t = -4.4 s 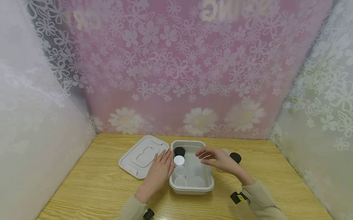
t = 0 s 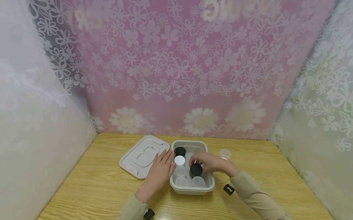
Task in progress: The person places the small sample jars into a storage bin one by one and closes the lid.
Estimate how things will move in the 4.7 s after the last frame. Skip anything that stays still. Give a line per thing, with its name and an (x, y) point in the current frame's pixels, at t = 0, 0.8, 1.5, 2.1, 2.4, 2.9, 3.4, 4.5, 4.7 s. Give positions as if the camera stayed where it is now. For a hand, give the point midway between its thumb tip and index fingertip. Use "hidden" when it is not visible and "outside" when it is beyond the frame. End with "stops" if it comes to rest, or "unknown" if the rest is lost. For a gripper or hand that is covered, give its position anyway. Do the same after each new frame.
white sample jar: (223, 165) (223, 165) (223, 165) (222, 164) (221, 164) (222, 162) (221, 153) (200, 149) (198, 151)
right hand: (200, 169) (200, 162) (221, 148) (229, 156) (225, 162) (225, 161) (224, 151) (203, 148) (201, 151)

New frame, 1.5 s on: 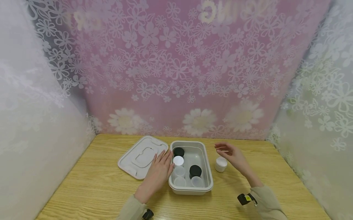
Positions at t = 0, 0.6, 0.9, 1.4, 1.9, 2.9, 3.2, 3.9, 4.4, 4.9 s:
white sample jar: (221, 164) (220, 164) (220, 164) (220, 162) (219, 153) (198, 149) (197, 151) (194, 160) stops
right hand: (219, 148) (227, 156) (224, 162) (223, 161) (222, 151) (201, 148) (199, 151) (197, 158) (198, 158) (198, 150)

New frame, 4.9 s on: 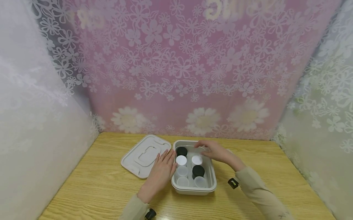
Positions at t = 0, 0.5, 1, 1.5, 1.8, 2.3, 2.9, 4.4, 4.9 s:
clear plastic sample jar: (227, 154) (227, 154) (227, 154) (227, 154) (227, 156) (226, 150) (219, 141) (199, 148) (198, 150)
right hand: (201, 150) (213, 143) (228, 143) (233, 149) (230, 152) (228, 148) (222, 139) (201, 148) (201, 149)

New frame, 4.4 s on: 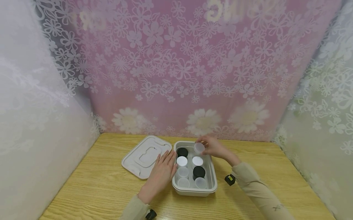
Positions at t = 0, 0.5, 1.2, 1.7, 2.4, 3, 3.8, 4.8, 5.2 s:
clear plastic sample jar: (199, 149) (198, 151) (197, 152) (197, 153) stops
right hand: (202, 148) (201, 150) (201, 151) (200, 152) (201, 150) (204, 141) (175, 148) (159, 172) (157, 170)

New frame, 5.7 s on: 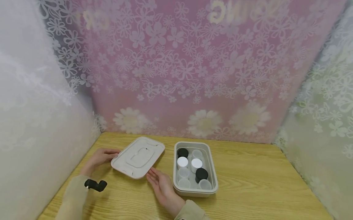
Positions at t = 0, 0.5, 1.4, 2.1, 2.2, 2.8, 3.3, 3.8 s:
white storage bin lid: (138, 158) (140, 151) (168, 145) (183, 145) (184, 144) (189, 134) (190, 133) (191, 143)
left hand: (123, 153) (123, 147) (150, 144) (165, 147) (166, 146) (168, 140) (167, 140) (170, 141)
right hand: (157, 168) (162, 161) (194, 144) (207, 143) (208, 142) (213, 136) (214, 135) (216, 142)

